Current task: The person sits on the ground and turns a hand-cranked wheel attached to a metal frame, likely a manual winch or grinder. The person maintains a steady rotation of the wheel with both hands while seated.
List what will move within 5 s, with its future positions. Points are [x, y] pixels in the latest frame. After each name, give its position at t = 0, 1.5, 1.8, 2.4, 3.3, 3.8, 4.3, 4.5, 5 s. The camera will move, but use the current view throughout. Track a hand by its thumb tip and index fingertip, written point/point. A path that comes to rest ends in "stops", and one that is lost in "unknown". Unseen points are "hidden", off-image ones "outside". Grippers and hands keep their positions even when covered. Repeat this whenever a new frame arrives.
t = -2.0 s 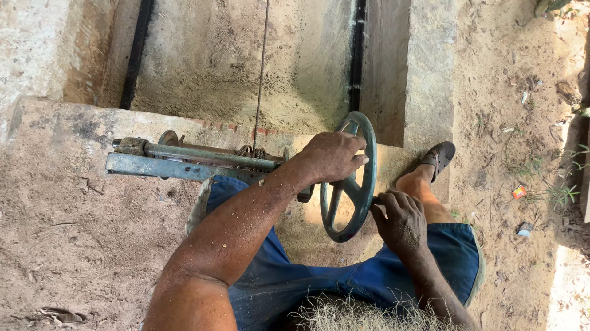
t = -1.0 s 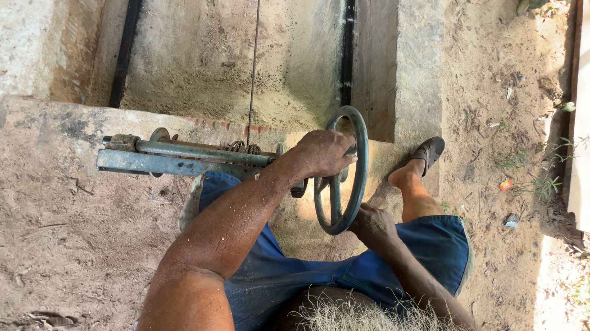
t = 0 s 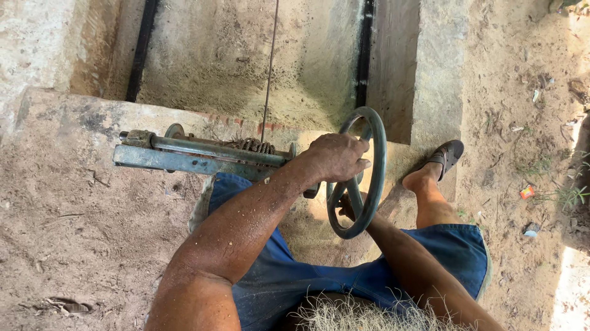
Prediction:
blue metal winch handwheel with crank handle: [356, 173] [337, 181] [341, 185] [337, 192] [338, 192] [336, 184] [340, 187] [340, 185] [345, 195]
left hand: [367, 163]/[357, 156] [360, 175]/[346, 171] [347, 227]/[336, 206] [323, 189]/[319, 183] [344, 237]/[329, 218] [319, 237]/[319, 227] [362, 189]/[349, 186] [365, 181]/[348, 177] [351, 242]/[339, 231]
right hand: [331, 206]/[334, 203] [342, 163]/[343, 157] [352, 135]/[343, 138] [329, 225]/[331, 224] [357, 192]/[371, 169] [341, 238]/[354, 227] [332, 251]/[332, 220] [339, 242]/[340, 218] [365, 166]/[356, 162]

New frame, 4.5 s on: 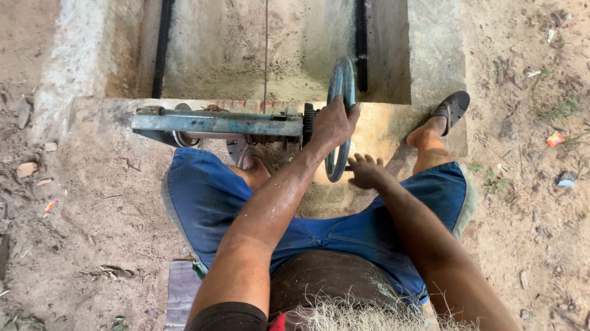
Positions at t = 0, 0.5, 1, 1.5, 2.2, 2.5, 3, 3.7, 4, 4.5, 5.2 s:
left hand: [360, 105]/[346, 109] [353, 163]/[342, 159] [324, 111]/[332, 120] [364, 80]/[347, 86] [360, 143]/[344, 127] [355, 163]/[342, 146] [340, 186]/[333, 168] [332, 105]/[331, 105] [354, 78]/[343, 81] [364, 73]/[346, 71] [367, 83]/[347, 74]
right hand: [348, 179]/[347, 159] [353, 79]/[348, 87] [340, 126]/[341, 123] [337, 162]/[341, 158] [371, 113]/[376, 103] [346, 76]/[353, 76] [337, 120]/[346, 115] [335, 158]/[344, 152] [331, 170]/[338, 153] [330, 175]/[339, 157] [332, 179]/[340, 157]

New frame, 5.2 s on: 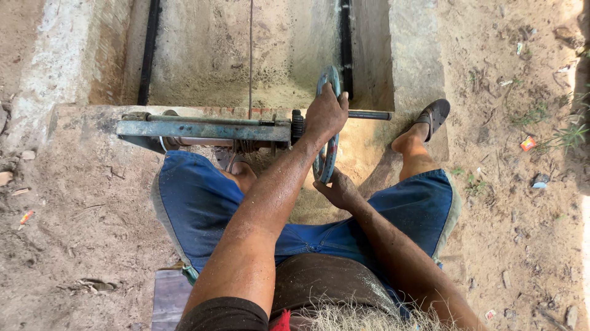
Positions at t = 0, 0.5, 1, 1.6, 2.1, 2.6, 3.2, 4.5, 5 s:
left hand: [345, 95]/[326, 87] [349, 96]/[331, 89] [345, 108]/[328, 93] [342, 119]/[324, 101] [342, 119]/[325, 100] [342, 120]/[324, 102] [343, 127]/[324, 106] [340, 90]/[326, 95] [340, 121]/[325, 105]
right hand: [315, 184]/[321, 163] [317, 185]/[321, 159] [339, 180]/[338, 170] outside [479, 7]/[464, 11] [391, 44]/[391, 45] [328, 94]/[341, 82] [343, 153]/[339, 141] [331, 84]/[338, 83]

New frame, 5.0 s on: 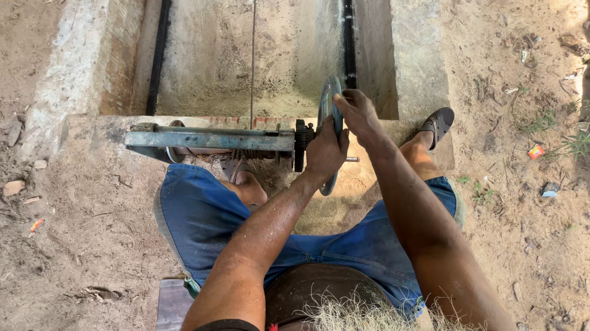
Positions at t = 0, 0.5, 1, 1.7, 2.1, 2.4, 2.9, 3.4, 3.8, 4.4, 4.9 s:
left hand: [346, 131]/[331, 116] [347, 144]/[331, 125] [346, 149]/[327, 127] [343, 137]/[328, 121] [340, 77]/[329, 92] [313, 105]/[300, 111] [305, 103]/[295, 100] [298, 97]/[288, 90] [295, 95]/[283, 87] stops
right hand: [336, 95]/[343, 93] [327, 99]/[338, 95] [325, 103]/[338, 93] [334, 97]/[334, 98] [324, 164]/[345, 141] [328, 149]/[345, 124] [330, 79]/[337, 76] [332, 127]/[339, 96] [333, 98]/[347, 69] [333, 98]/[344, 75] [332, 96]/[343, 74]

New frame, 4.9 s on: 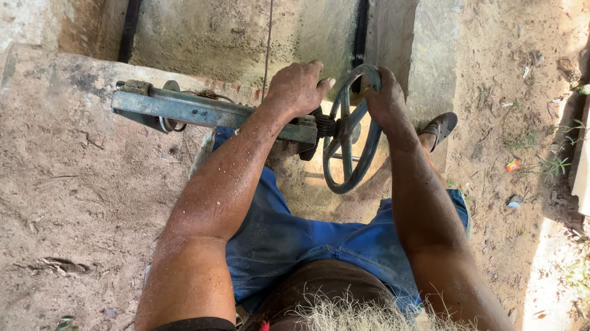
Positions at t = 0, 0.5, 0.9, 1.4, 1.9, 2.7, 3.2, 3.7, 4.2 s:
left hand: [331, 83]/[315, 70] [329, 89]/[315, 75] [331, 90]/[317, 75] [327, 91]/[314, 76] [324, 90]/[311, 77] [323, 92]/[310, 77] [322, 95]/[309, 80] [319, 97]/[306, 84] [317, 98]/[304, 86]

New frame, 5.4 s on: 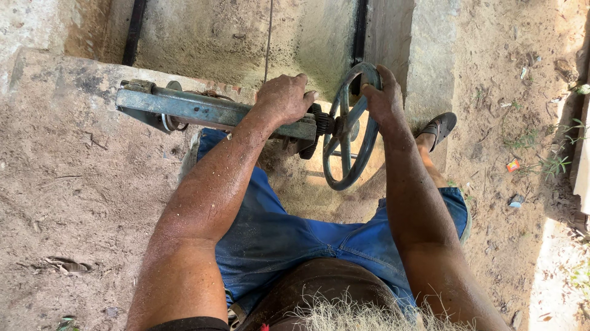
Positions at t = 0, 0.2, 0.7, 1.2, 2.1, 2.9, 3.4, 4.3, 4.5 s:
left hand: [312, 95]/[300, 86] [311, 95]/[298, 87] [309, 102]/[298, 96] [381, 77]/[361, 88] [352, 179]/[346, 153] [376, 88]/[359, 89] [367, 157]/[351, 129] [374, 88]/[358, 112] [381, 92]/[360, 99]
right hand: [363, 86]/[379, 63] [365, 89]/[379, 68] [358, 126]/[375, 106] [339, 195]/[345, 162] [362, 102]/[378, 76] [332, 184]/[339, 176] [366, 119]/[362, 121] [361, 159]/[339, 157] [369, 152]/[341, 156]

